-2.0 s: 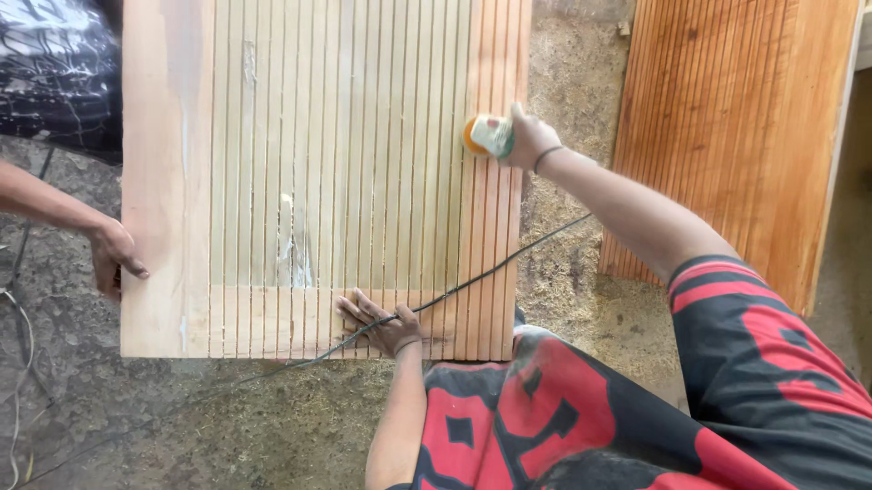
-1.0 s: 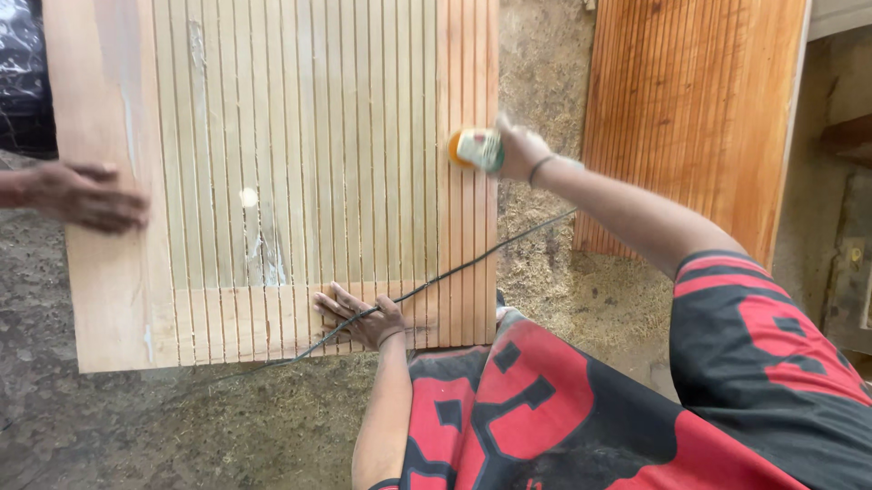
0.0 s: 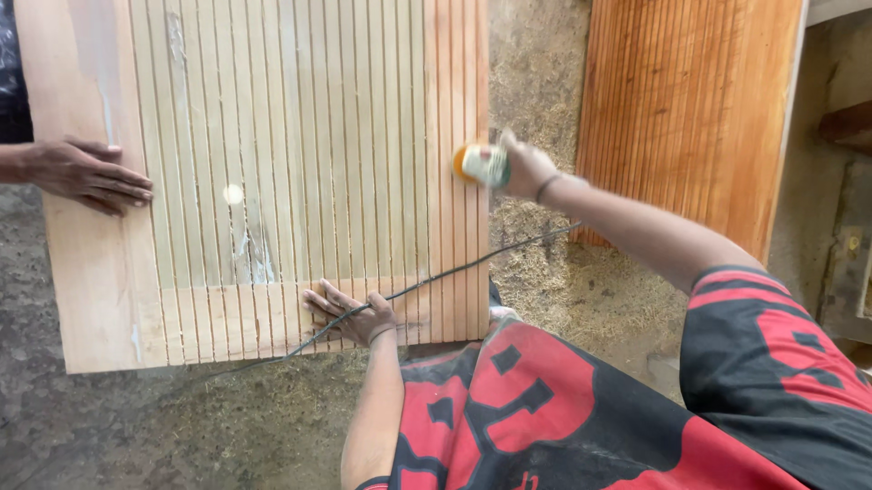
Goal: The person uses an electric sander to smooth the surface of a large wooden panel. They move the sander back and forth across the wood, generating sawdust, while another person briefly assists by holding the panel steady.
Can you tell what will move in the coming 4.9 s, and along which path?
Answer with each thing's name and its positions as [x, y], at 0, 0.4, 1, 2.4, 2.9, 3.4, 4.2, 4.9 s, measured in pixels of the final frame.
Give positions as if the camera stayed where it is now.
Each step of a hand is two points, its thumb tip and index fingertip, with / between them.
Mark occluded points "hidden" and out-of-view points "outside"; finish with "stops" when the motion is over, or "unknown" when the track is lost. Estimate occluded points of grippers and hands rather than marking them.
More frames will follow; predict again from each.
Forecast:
green electric sander with orange disc: [488, 166] [501, 83] [509, 167] [582, 136] [596, 41] [620, 2] outside outside
black power cord: [402, 293] [402, 284] [403, 289] [388, 298] [411, 257] [408, 171] outside [363, 1]
left hand: [368, 286]/[316, 280] [370, 283]/[317, 277] [373, 283]/[320, 276] [289, 338]/[291, 327] [307, 287]/[302, 269] [269, 161]/[272, 143] outside outside
right hand: [496, 188]/[505, 155] [501, 111]/[517, 79] [508, 183]/[527, 158] [567, 91]/[556, 88] outside/[565, 3] outside outside outside

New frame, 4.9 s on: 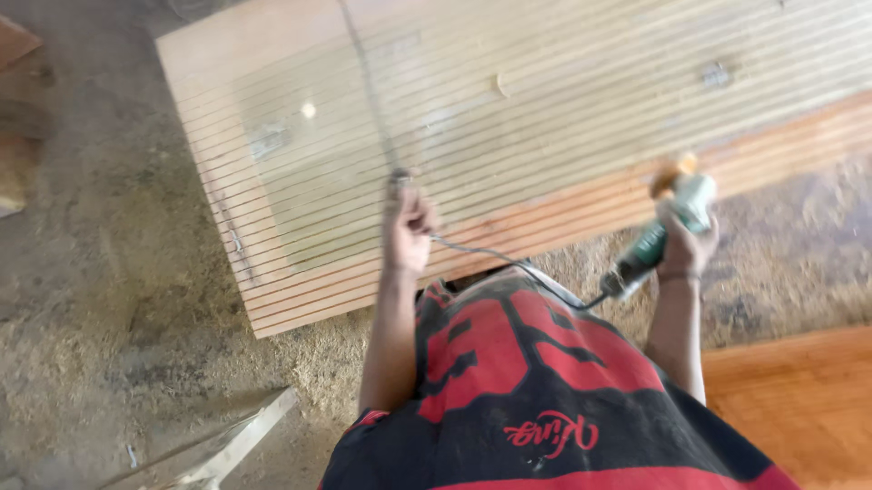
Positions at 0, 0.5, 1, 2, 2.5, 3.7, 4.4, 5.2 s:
green electric sander with orange disc: [661, 231] [509, 241] [476, 279] [444, 288] [555, 251] [548, 241] [433, 267] [553, 226]
black power cord: [398, 177] [348, 265] [369, 258] [391, 247] [388, 255] [382, 255] [377, 251] [371, 254]
left hand: [400, 191]/[414, 175] [341, 281]/[360, 268] [374, 288]/[387, 262] [398, 287]/[397, 244] [403, 288]/[399, 246] [399, 288]/[394, 248] [389, 284]/[375, 250] [385, 290]/[370, 250]
right hand: [663, 204]/[688, 190] [497, 255]/[531, 239] [467, 290]/[496, 272] [434, 299]/[462, 280] [547, 259]/[578, 247] [543, 248]/[572, 239] [427, 283]/[451, 254] [534, 231]/[571, 227]

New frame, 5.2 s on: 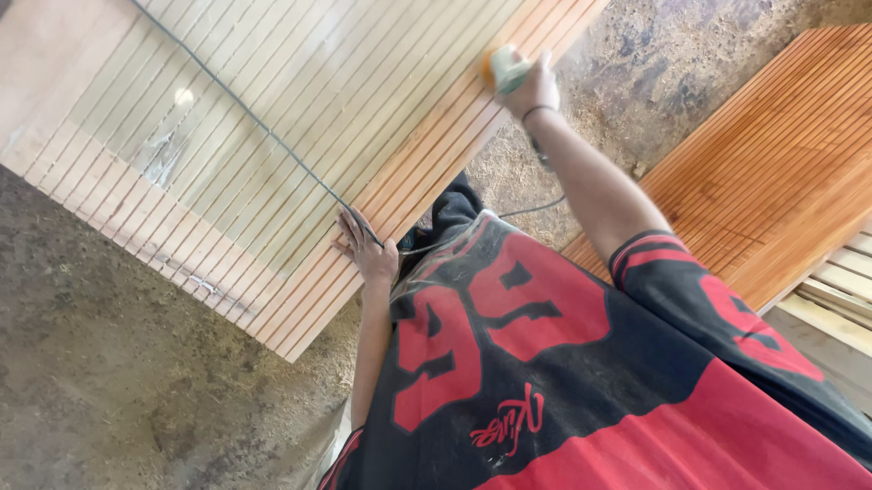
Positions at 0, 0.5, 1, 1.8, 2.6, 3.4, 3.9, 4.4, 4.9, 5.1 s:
green electric sander with orange disc: [512, 73] [390, 174] [482, 90] [389, 162] [494, 41] [495, 56] [507, 51] [346, 177] [465, 29] [473, 23]
black power cord: [352, 214] [299, 238] [328, 185] [277, 222] [289, 203] [286, 200] stops
left hand: [388, 240]/[348, 208] [326, 255]/[287, 264] [502, 130]/[515, 135] [294, 216]/[261, 209] [317, 215]/[287, 186] stops
right hand: [497, 90]/[530, 64] [411, 190]/[405, 140] [487, 111]/[509, 65] [407, 175]/[401, 133] [481, 60]/[519, 23] [490, 45]/[504, 50] [494, 62]/[532, 36] [365, 184]/[351, 150] [448, 30]/[479, 13] [460, 48]/[495, 14]

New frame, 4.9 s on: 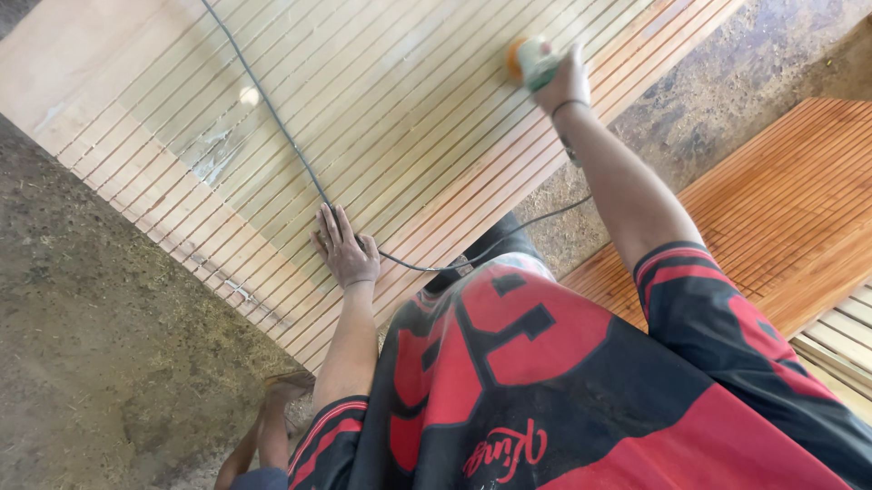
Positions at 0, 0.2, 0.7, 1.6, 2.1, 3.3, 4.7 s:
green electric sander with orange disc: [541, 69] [548, 64] [399, 183] [560, 34] [383, 164] [457, 88] [476, 41]
black power cord: [334, 215] [334, 213] [335, 214] [335, 211] [326, 216] [324, 218] [286, 189]
left hand: [362, 236]/[336, 206] [362, 235]/[335, 205] [366, 237]/[337, 206] [365, 234]/[338, 204] [361, 236]/[329, 209] [359, 235]/[324, 209] [324, 198]/[280, 180]
right hand: [526, 68]/[556, 56] [532, 86]/[571, 58] [423, 192]/[416, 146] [592, 3]/[571, 9] [403, 175]/[401, 133] [461, 101]/[483, 76] [478, 32]/[493, 24]

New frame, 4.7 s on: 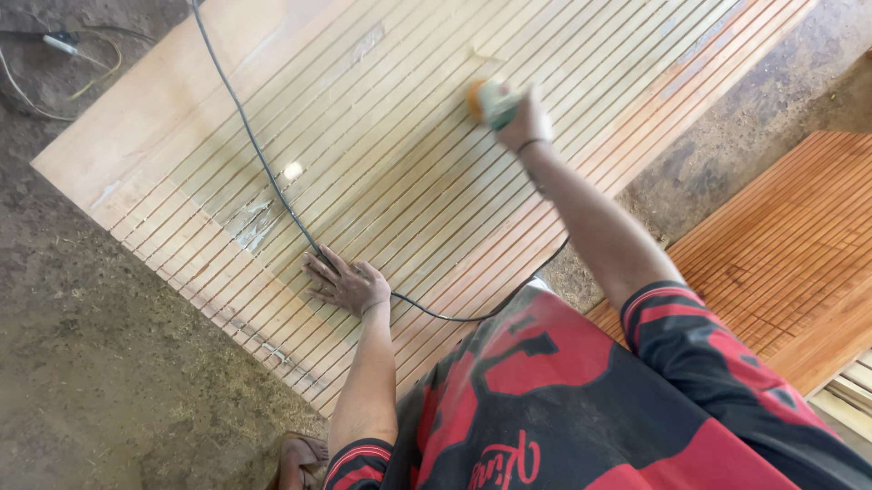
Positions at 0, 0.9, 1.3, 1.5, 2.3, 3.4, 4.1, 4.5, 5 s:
green electric sander with orange disc: [500, 108] [510, 94] [553, 54] [491, 83] [433, 123] [440, 104] [438, 92] [525, 30] [423, 65]
right hand: [502, 101]/[516, 92] [509, 105]/[537, 68] [537, 75]/[583, 36] [486, 87]/[511, 63] [438, 134]/[457, 85] [433, 99]/[446, 77] [438, 108]/[456, 57] outside/[530, 10] [422, 66]/[434, 47]

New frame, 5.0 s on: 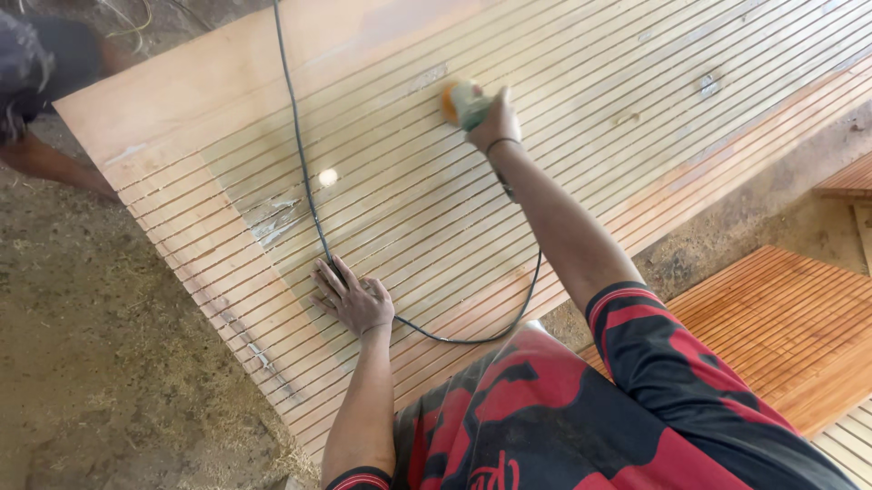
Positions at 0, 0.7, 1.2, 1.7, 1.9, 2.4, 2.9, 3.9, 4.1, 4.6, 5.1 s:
green electric sander with orange disc: [471, 110] [452, 92] [469, 77] [392, 113] [434, 93] [488, 67] [373, 103] [478, 64] [452, 71] [388, 124] [539, 63]
right hand: [471, 111]/[484, 97] [453, 112]/[481, 66] [460, 98]/[494, 57] [406, 126]/[419, 79] [435, 108]/[458, 54] [490, 34]/[499, 48] [373, 99]/[388, 70] [483, 48]/[489, 40] [492, 43]/[453, 35] [400, 138]/[415, 86] [579, 36]/[554, 36]

